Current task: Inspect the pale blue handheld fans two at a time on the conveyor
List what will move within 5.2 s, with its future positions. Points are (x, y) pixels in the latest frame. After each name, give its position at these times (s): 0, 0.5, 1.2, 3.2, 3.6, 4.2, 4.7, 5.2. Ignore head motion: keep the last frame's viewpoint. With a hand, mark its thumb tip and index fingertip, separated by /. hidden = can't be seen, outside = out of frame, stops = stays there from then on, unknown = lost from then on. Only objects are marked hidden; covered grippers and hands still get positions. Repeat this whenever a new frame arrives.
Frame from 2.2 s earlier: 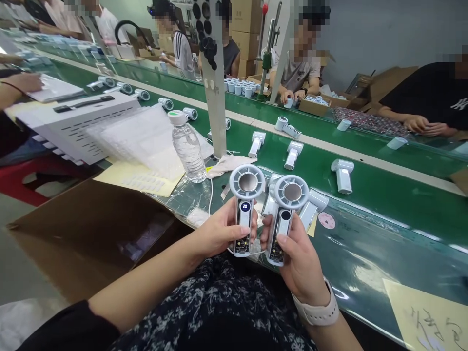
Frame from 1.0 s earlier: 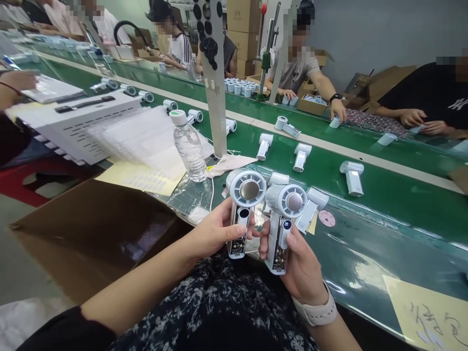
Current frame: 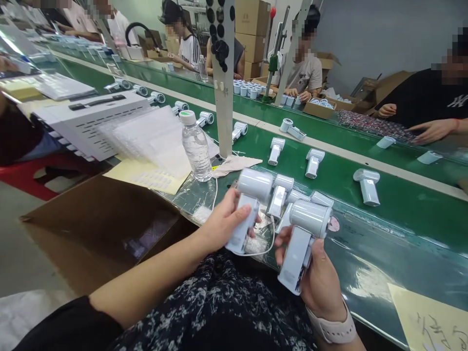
pale blue handheld fan: (247, 207) (270, 224) (275, 228) (203, 167) (213, 188) (391, 248) outside outside
pale blue handheld fan: (302, 241) (311, 237) (331, 237) hidden (336, 230) (440, 259) outside outside
pale blue handheld fan: (367, 185) (367, 185) (367, 185) (367, 185) (367, 185) (367, 185) (367, 185) outside
left hand: (254, 206)/(249, 201) (279, 245)/(279, 220) (273, 239)/(282, 215) (221, 193)/(224, 186) (220, 198)/(233, 198) (239, 187)/(239, 190) (234, 195)/(236, 192) (235, 194)/(237, 190)
right hand: (316, 234)/(288, 230) (317, 233)/(299, 231) (330, 230)/(311, 223) (387, 269)/(368, 247) (313, 225)/(323, 209) (387, 262)/(419, 244) outside (387, 188)/(396, 186)

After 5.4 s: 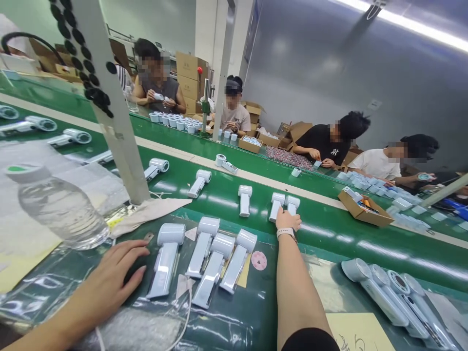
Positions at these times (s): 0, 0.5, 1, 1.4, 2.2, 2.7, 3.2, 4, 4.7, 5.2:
pale blue handheld fan: (292, 206) (260, 220) (152, 265) (120, 264) (123, 266) (112, 277) (87, 255) (208, 289) (200, 293) (202, 299)
pale blue handheld fan: (276, 206) (248, 226) (113, 281) (70, 288) (67, 296) (35, 313) (28, 280) (127, 304) (123, 308) (129, 298)
white charging cable: (184, 327) (184, 327) (179, 333) outside outside outside outside (54, 320) stops
left hand: (146, 264)/(152, 256) (170, 293)/(186, 266) (66, 295)/(115, 288) outside/(75, 305) outside/(78, 317) outside/(46, 336) outside/(46, 300) outside/(136, 327) outside/(136, 317) (124, 329)/(142, 298)
right hand: (280, 211)/(285, 210) (245, 254)/(251, 241) (190, 292)/(191, 296) outside outside outside (143, 337)/(141, 348) outside/(174, 328) outside/(169, 317) (175, 335)/(171, 325)

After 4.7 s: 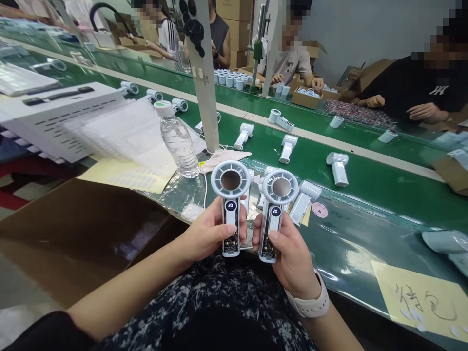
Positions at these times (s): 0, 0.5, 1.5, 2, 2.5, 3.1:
pale blue handheld fan: (276, 210) (276, 216) (293, 213) (286, 224) (288, 231) (292, 227)
pale blue handheld fan: (231, 202) (227, 202) (235, 200) (247, 215) (242, 219) (259, 218)
left hand: (239, 227)/(245, 206) (237, 212)/(238, 202) (245, 212)/(240, 204) (243, 217)/(250, 203) (237, 215)/(255, 226) (253, 228)/(260, 207)
right hand: (268, 226)/(263, 213) (272, 223)/(263, 220) (286, 215)/(280, 210) (293, 213)/(273, 213) (287, 215)/(273, 227) (293, 210)/(285, 201)

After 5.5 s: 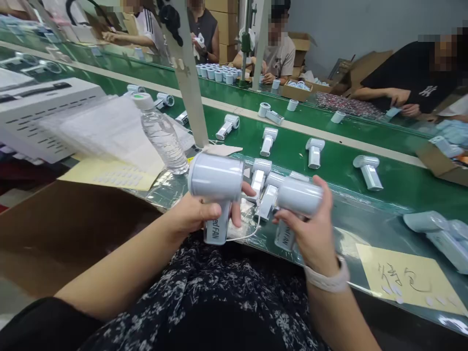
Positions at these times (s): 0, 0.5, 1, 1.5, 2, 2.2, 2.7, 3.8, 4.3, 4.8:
pale blue handheld fan: (295, 208) (371, 199) (433, 223) (417, 224) stops
pale blue handheld fan: (216, 192) (352, 194) (392, 203) (388, 217) stops
pale blue handheld fan: (368, 171) (368, 171) (368, 171) (325, 167) (268, 162) (251, 182) (228, 177) (205, 171) (207, 173) (200, 172)
pale blue handheld fan: (314, 152) (314, 152) (314, 152) (289, 164) (256, 181) (236, 192) (194, 185) (188, 182) (196, 187) (185, 187)
white charging cable: (245, 237) (245, 237) (245, 237) (245, 237) (245, 237) (245, 237) hidden (208, 253) (192, 259) (197, 251)
left hand: (221, 214)/(250, 196) (246, 195)/(247, 183) (226, 191)/(225, 188) (221, 191)/(222, 190) (227, 191)/(235, 178) (219, 178)/(226, 175) (187, 182)/(212, 185) (139, 174)/(194, 184) (142, 178)/(197, 191) (121, 178)/(188, 193)
right hand: (279, 209)/(296, 178) (333, 215)/(354, 189) (376, 198)/(387, 185) unknown

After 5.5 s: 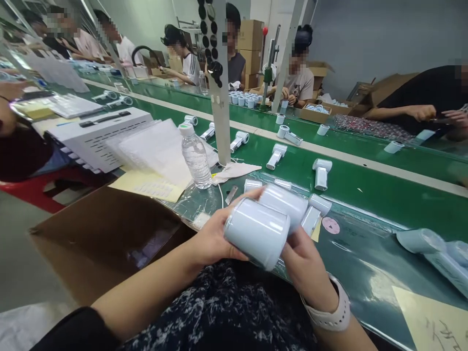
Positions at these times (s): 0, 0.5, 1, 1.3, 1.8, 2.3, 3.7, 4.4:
pale blue handheld fan: (284, 208) (309, 232) (296, 227) (293, 228) (289, 231) (287, 233) (293, 239) (310, 243)
pale blue handheld fan: (256, 232) (245, 201) (253, 210) (248, 211) (243, 211) (245, 210) (261, 229) (264, 230)
left hand: (249, 247)/(258, 207) (257, 228)/(258, 205) (258, 240)/(263, 218) (257, 236)/(259, 213) (254, 227)/(253, 212) (255, 228)/(252, 219) (260, 241)/(264, 222) (261, 243)/(271, 219)
right hand: (274, 234)/(273, 211) (302, 245)/(290, 231) (291, 240)/(281, 231) (286, 242)/(279, 231) (283, 238)/(276, 234) (284, 240)/(273, 236) (303, 233)/(284, 229) (321, 236)/(303, 236)

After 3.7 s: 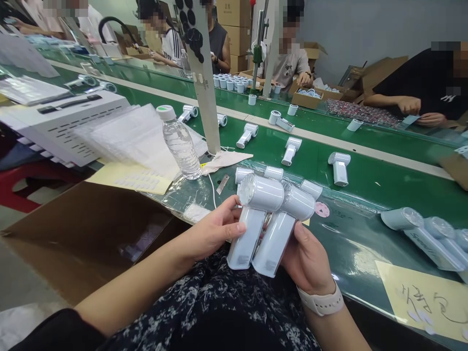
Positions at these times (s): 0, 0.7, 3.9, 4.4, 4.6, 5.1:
pale blue handheld fan: (285, 224) (301, 226) outside (372, 231) hidden hidden
pale blue handheld fan: (252, 216) (255, 217) (192, 169) (343, 201) (330, 204) (294, 212)
left hand: (251, 228)/(255, 209) (253, 230)/(262, 206) (228, 199)/(229, 184) (245, 214)/(247, 195) (162, 173)/(164, 170) (163, 180)/(158, 185)
right hand: (295, 218)/(276, 215) (313, 219)/(295, 221) (404, 278)/(394, 259) (340, 247)/(354, 222) unknown

